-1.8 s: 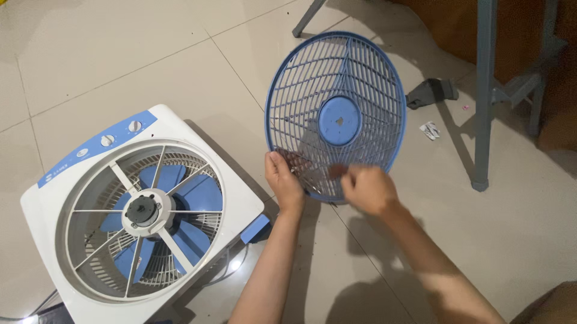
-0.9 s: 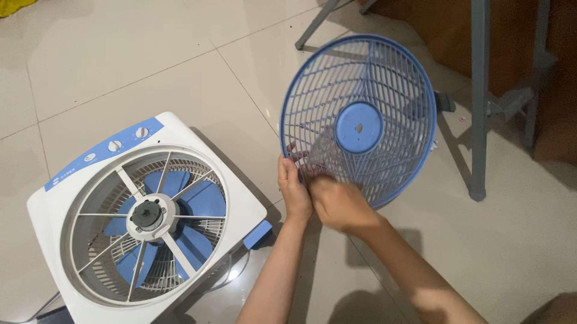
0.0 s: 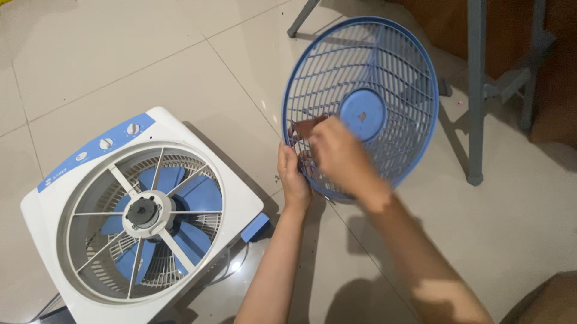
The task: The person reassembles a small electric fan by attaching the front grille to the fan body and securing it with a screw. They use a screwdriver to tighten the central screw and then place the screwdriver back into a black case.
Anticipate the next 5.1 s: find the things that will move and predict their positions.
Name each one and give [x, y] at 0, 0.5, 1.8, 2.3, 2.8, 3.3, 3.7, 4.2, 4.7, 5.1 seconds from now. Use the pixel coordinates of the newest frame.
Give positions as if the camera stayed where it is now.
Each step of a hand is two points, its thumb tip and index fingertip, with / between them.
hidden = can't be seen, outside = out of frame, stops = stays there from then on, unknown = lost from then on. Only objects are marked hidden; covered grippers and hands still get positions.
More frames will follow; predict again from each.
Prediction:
round blue fan grille: [362, 112] [366, 117] [364, 99] [365, 111] [353, 111] [366, 120] [370, 134] [346, 122] [352, 124] [337, 100]
brown cloth: [311, 128] [376, 175] [331, 180] [376, 151] [354, 187] [346, 151] [322, 95] [383, 149] [413, 45] [389, 154]
left hand: [286, 146]/[297, 132] [284, 146]/[295, 132] [263, 144]/[280, 133] [276, 141]/[292, 134] [272, 145]/[287, 140] [299, 151]/[307, 145] [301, 154]/[309, 156] [281, 151]/[292, 150] [273, 155]/[288, 157] [280, 139]/[286, 134]
right hand: [317, 142]/[316, 141] [378, 177]/[379, 177] [321, 195]/[314, 187] [377, 165]/[376, 163] [355, 203]/[357, 197] [351, 162]/[357, 159] [333, 103]/[333, 99] [383, 162]/[380, 159] [420, 58]/[422, 51] [390, 128]/[395, 132]

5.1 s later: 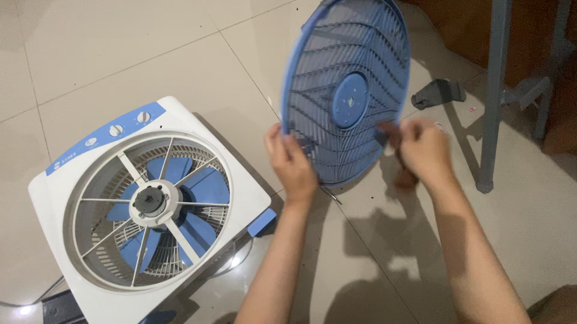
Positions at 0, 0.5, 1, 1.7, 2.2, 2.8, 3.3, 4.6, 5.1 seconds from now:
round blue fan grille: [347, 95] [390, 107] [384, 144] [399, 142] [390, 131] [380, 135] [357, 99] [352, 107] [339, 113]
brown cloth: [398, 153] [428, 169] [475, 172] [419, 42] [347, 113] [363, 73] [386, 168] [421, 174] [385, 137]
left hand: [287, 134]/[293, 130] [397, 178]/[392, 143] [287, 119]/[301, 123] [315, 127]/[326, 145] [308, 131]/[322, 147] [313, 136]/[322, 150] [278, 115]/[287, 135] [249, 122]/[272, 133] [254, 121]/[272, 133]
right hand: [400, 126]/[405, 130] [448, 115]/[448, 102] [488, 142]/[473, 123] [417, 69]/[422, 42] [374, 124]/[353, 99] [372, 92]/[363, 62] [397, 174]/[388, 162] [440, 165]/[444, 140] [401, 148]/[394, 133]

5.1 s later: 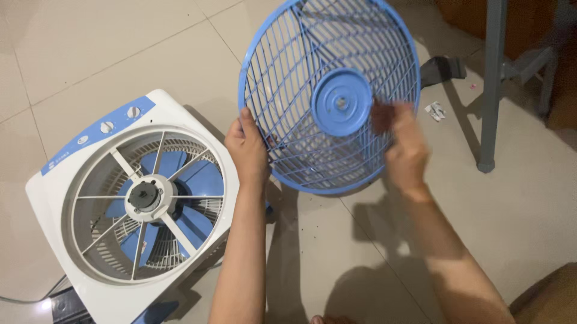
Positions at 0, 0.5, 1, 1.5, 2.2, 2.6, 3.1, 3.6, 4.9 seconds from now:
round blue fan grille: [334, 96] [339, 122] [333, 122] [306, 80] [278, 109] [183, 154] [193, 183] [186, 186] [185, 189]
brown cloth: [383, 118] [379, 100] [394, 58] [403, 189] [432, 207] stops
left hand: [245, 112]/[266, 122] [251, 130]/[271, 139] [241, 128]/[261, 130] [210, 125]/[239, 123] [150, 97]/[183, 116] [46, 150]/[75, 175] [115, 197]/[114, 209] [117, 207]/[105, 218] [120, 209]/[109, 214]
right hand: [401, 128]/[393, 113] [385, 102]/[374, 71] [371, 75]/[350, 40] [420, 179]/[412, 170] [387, 83]/[375, 77] [255, 134]/[270, 111] [246, 154]/[256, 137] [239, 157]/[254, 143] [234, 162]/[243, 142]

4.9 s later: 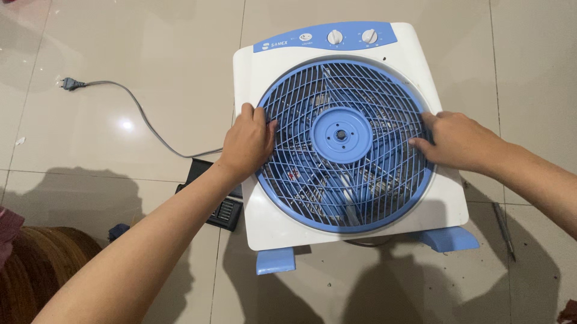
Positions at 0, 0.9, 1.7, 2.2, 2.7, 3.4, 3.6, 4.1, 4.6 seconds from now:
left hand: [275, 125]/[261, 123] [305, 176]/[291, 109] [332, 169]/[308, 101] [352, 179]/[308, 125] [346, 185]/[307, 129] [328, 180]/[317, 114] [325, 177]/[321, 110] [319, 172]/[330, 106] [315, 168]/[338, 107]
right hand: [412, 143]/[429, 124] [404, 159]/[388, 100] [383, 171]/[360, 115] [374, 173]/[346, 118] [367, 177]/[355, 118] [350, 194]/[366, 131] [346, 195]/[368, 134] [338, 196]/[372, 144] [325, 195]/[368, 143]

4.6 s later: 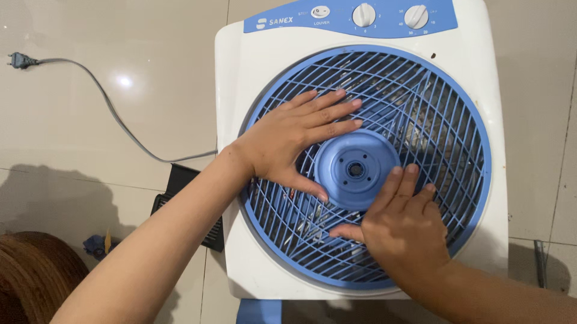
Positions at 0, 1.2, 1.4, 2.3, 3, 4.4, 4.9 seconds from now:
round blue fan grille: [360, 168] [356, 179] [352, 176] [367, 177] [364, 175] [359, 188] [359, 180]
left hand: [324, 207]/[361, 123] [353, 197]/[354, 125] [346, 195]/[354, 128] [373, 206]/[332, 136] [376, 219]/[328, 165] [363, 224]/[338, 147] [342, 222]/[362, 137]
right hand: [336, 235]/[399, 171] [370, 212]/[359, 132] [365, 213]/[369, 130] [409, 180]/[381, 105] [411, 142]/[418, 78] [404, 171]/[378, 98] [404, 191]/[415, 122]

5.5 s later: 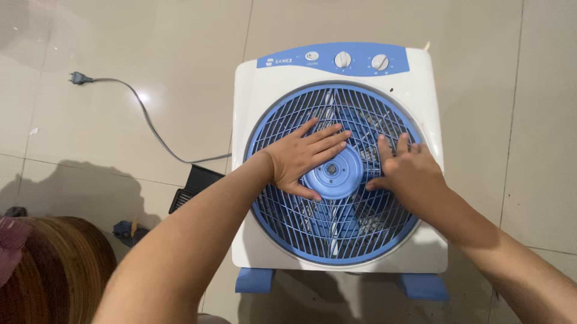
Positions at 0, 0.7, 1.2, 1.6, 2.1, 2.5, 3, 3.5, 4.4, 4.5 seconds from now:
round blue fan grille: [334, 172] [339, 173] [347, 171] stops
small metal screw: hidden hidden hidden [462, 204] [470, 208] [436, 188] [365, 158] [354, 161] [359, 162] [361, 163]
left hand: [319, 203]/[343, 142] [344, 198]/[333, 121] [382, 174]/[369, 115] [432, 194]/[401, 173] [375, 161]/[362, 149] [334, 161]/[336, 139] [348, 204]/[323, 133] stops
right hand: [368, 190]/[384, 136] [359, 203]/[364, 148] [482, 168]/[478, 174] [469, 210]/[472, 208] [475, 206]/[477, 208] [442, 193]/[440, 184] [370, 166]/[366, 155] [361, 163]/[357, 158] [364, 167]/[360, 157] [370, 165]/[365, 154]

